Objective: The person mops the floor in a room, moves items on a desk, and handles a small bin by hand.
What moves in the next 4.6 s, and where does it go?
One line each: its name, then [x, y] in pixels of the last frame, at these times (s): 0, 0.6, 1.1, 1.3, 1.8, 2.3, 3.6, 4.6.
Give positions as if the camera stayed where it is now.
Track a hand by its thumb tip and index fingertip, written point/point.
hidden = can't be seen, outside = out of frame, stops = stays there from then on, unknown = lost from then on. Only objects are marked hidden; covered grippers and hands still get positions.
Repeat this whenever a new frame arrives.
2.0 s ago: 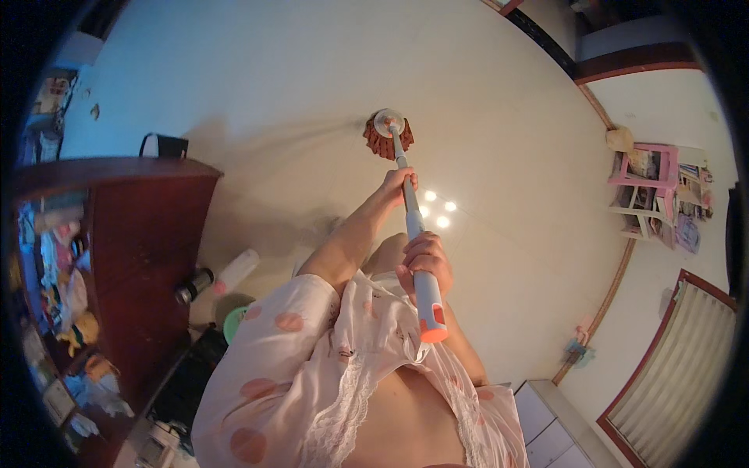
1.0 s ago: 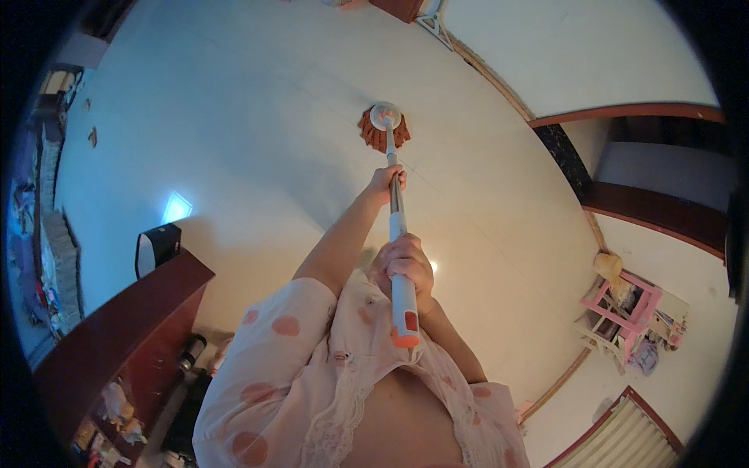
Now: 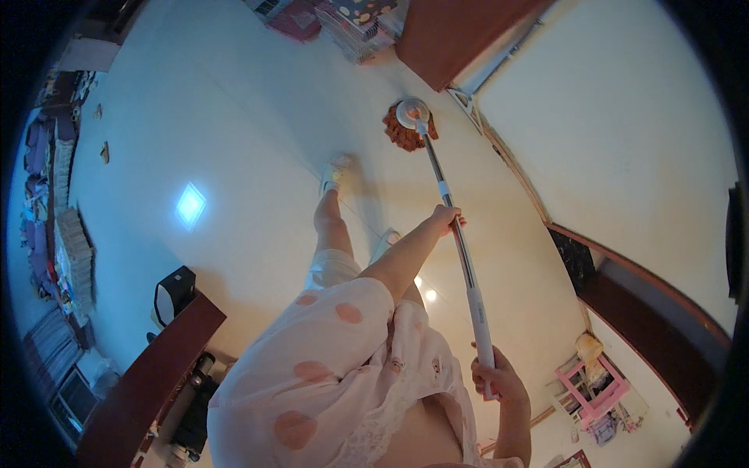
spin mop with rust-brown head: [453, 222] [333, 138] [323, 161] [346, 201] [484, 368] [532, 384] [640, 298] [668, 245]
left hand: [460, 209]/[457, 211] [342, 126]/[341, 131] [339, 167]/[335, 171] [335, 174]/[334, 178] [471, 323]/[470, 329] [519, 378]/[519, 376] [697, 347]/[702, 346] [657, 258]/[655, 258]
right hand: [478, 364]/[476, 347] [368, 273]/[382, 249] [423, 334]/[431, 330] [430, 341]/[437, 341] [501, 467]/[507, 464] outside [626, 321]/[625, 321] [670, 274]/[668, 273]

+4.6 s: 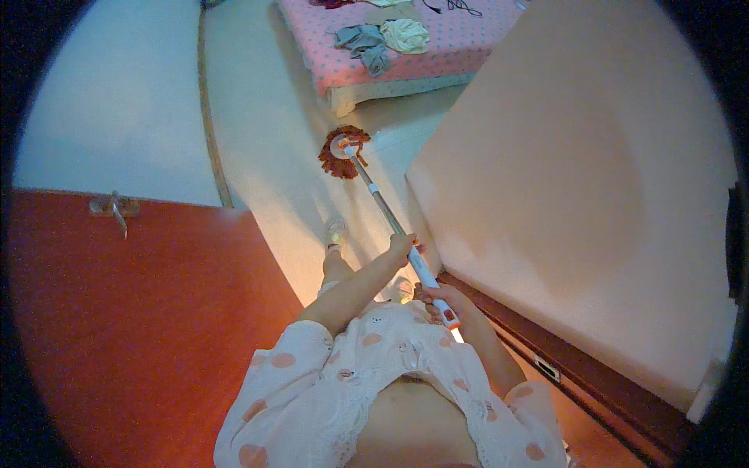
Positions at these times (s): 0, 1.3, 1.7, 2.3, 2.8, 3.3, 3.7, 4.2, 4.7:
spin mop with rust-brown head: [384, 208] [423, 63] [456, 50] [515, 44] [530, 72] [502, 74] [538, 58] [508, 66] [520, 58]
left hand: [415, 231]/[414, 236] [429, 99]/[423, 99] [452, 77]/[447, 80] [508, 64]/[505, 64] [526, 83]/[516, 81] [500, 86]/[497, 87] [535, 69]/[531, 68] [502, 71]/[495, 70] [517, 69]/[511, 67]
right hand: [427, 291]/[424, 293] [409, 61]/[400, 66] [440, 42]/[433, 42] [507, 33]/[504, 35] [508, 52]/[501, 53] [495, 39]/[492, 42] [537, 48]/[532, 50] [509, 34]/[500, 38] [513, 44]/[508, 48]

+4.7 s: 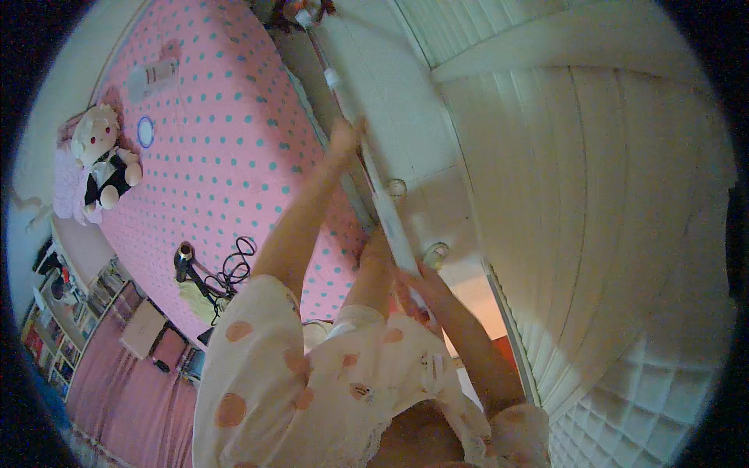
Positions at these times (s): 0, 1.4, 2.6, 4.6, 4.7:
spin mop with rust-brown head: [355, 140] [336, 141] [440, 213] [450, 260] [450, 259]
left hand: [364, 121]/[354, 125] [356, 112]/[337, 106] [458, 239]/[444, 231] [473, 315]/[470, 320] [473, 311]/[470, 315]
right hand: [399, 273]/[401, 269] [358, 227]/[364, 244] [458, 365]/[455, 369] [462, 414]/[464, 407] [462, 413]/[464, 406]

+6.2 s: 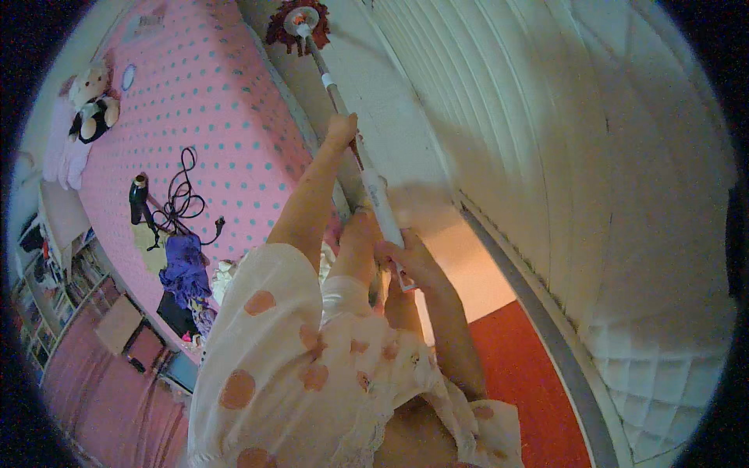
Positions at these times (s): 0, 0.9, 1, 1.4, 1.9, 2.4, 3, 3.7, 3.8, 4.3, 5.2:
spin mop with rust-brown head: [349, 135] [470, 369] [472, 370] [430, 260] [461, 329] [418, 207] [276, 57] [467, 331] [467, 345] [405, 308] [457, 394]
left hand: [360, 122]/[356, 132] [471, 366]/[471, 367] [474, 367]/[473, 364] [435, 256]/[434, 256] [473, 335]/[469, 336] [428, 214]/[426, 214] [331, 264]/[335, 264] [482, 326]/[483, 329] [483, 336]/[481, 336] [419, 285]/[414, 286] [463, 383]/[464, 385]
right hand: [384, 250]/[389, 246] outside outside [460, 384]/[463, 365] [472, 443]/[479, 432] [462, 357]/[468, 348] [321, 100]/[337, 107] [511, 416]/[517, 410] [506, 431]/[512, 424] [435, 393]/[440, 391] outside/[464, 466]

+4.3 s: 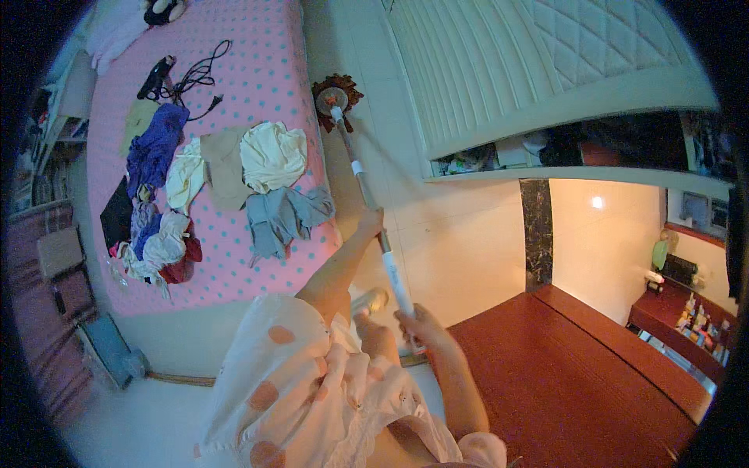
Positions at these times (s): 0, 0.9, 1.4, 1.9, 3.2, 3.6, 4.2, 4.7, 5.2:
spin mop with rust-brown head: [371, 208] [420, 383] [389, 260] [406, 368] [397, 401] [297, 397] [198, 376] [207, 366] [136, 334]
left hand: [388, 218]/[381, 222] [426, 379]/[427, 381] [395, 263]/[391, 266] [411, 360]/[408, 363] [411, 380]/[410, 378] [322, 360]/[320, 359] [213, 355]/[219, 354] [236, 355]/[239, 353] [149, 312]/[149, 314]
right hand: [398, 321]/[404, 326] outside [385, 367]/[388, 360] outside outside outside [229, 430]/[234, 419] outside/[258, 452] [145, 374]/[148, 359]

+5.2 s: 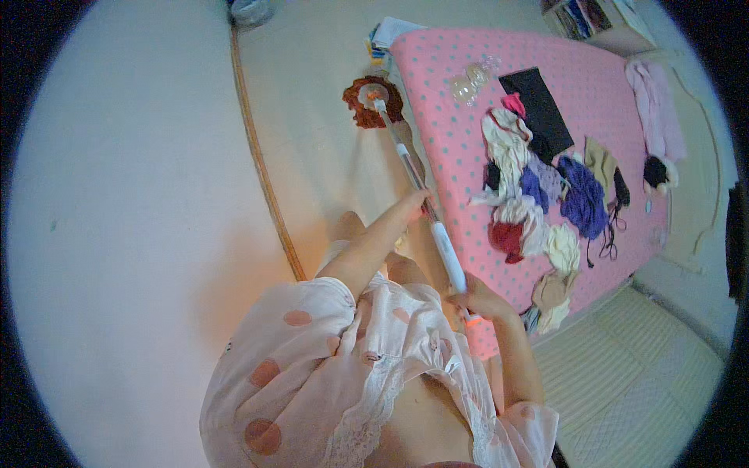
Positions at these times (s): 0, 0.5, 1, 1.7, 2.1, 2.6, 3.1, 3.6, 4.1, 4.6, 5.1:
spin mop with rust-brown head: [419, 187] [365, 91] [344, 9] outside outside outside outside outside outside outside outside
left hand: [430, 190]/[433, 196] [400, 114]/[404, 119] [358, 27]/[361, 29] outside unknown
right hand: [448, 302]/[451, 287] [434, 176]/[440, 170] [405, 15]/[414, 22] outside outside outside outside outside outside outside outside

